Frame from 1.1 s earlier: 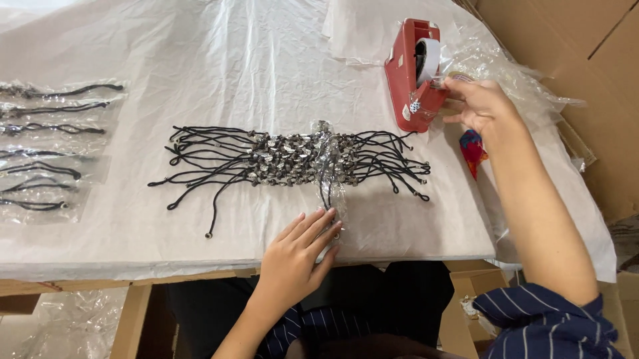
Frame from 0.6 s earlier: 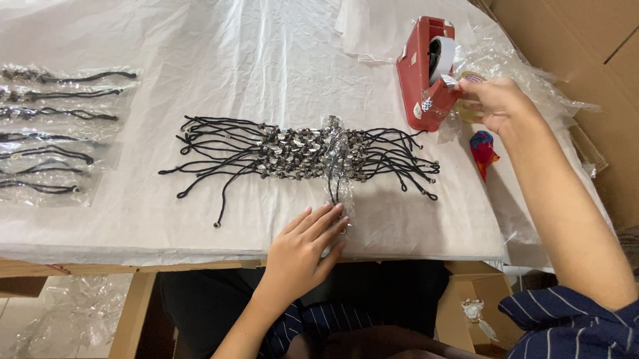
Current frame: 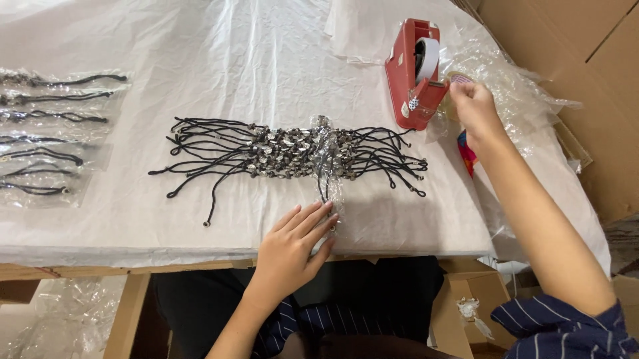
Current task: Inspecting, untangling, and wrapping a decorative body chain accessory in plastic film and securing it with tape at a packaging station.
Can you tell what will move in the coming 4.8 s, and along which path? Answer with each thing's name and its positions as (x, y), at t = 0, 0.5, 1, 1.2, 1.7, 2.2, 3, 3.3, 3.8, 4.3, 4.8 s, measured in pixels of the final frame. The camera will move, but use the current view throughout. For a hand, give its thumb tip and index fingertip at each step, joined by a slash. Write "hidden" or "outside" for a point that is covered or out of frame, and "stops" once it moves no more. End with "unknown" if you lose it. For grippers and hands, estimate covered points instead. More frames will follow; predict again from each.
right hand: (453, 82)/(453, 88) (433, 69)/(442, 75) (435, 82)/(437, 81) (435, 83)/(435, 81) (437, 78)/(437, 84) (442, 68)/(441, 73) (443, 83)/(447, 90) (439, 90)/(441, 93) (454, 92)/(433, 109) (445, 77)/(429, 95) (442, 77)/(432, 84)

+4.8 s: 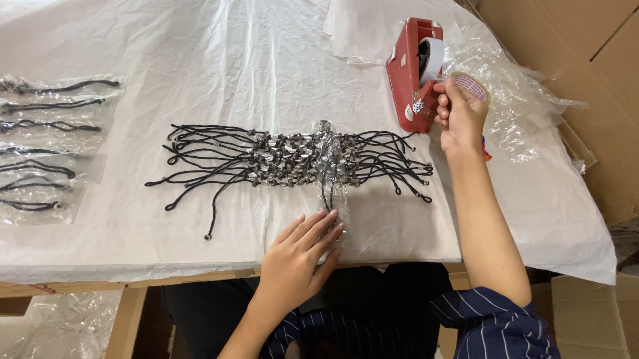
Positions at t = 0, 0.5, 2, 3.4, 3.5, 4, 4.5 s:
small strip of clear tape: (442, 80) (443, 83) (443, 86) (399, 106) (364, 131) (321, 216) (323, 215)
left hand: (339, 251)/(344, 226) (340, 250)/(344, 226) (340, 250)/(345, 226) (341, 251)/(345, 227) (340, 250)/(342, 223) (323, 225)/(316, 216) (315, 225)/(310, 221)
right hand: (448, 79)/(438, 87) (446, 88)/(433, 96) (447, 87)/(433, 102) (442, 96)/(396, 113) (421, 112)/(364, 136) (357, 194)/(320, 221) (330, 222)/(314, 200)

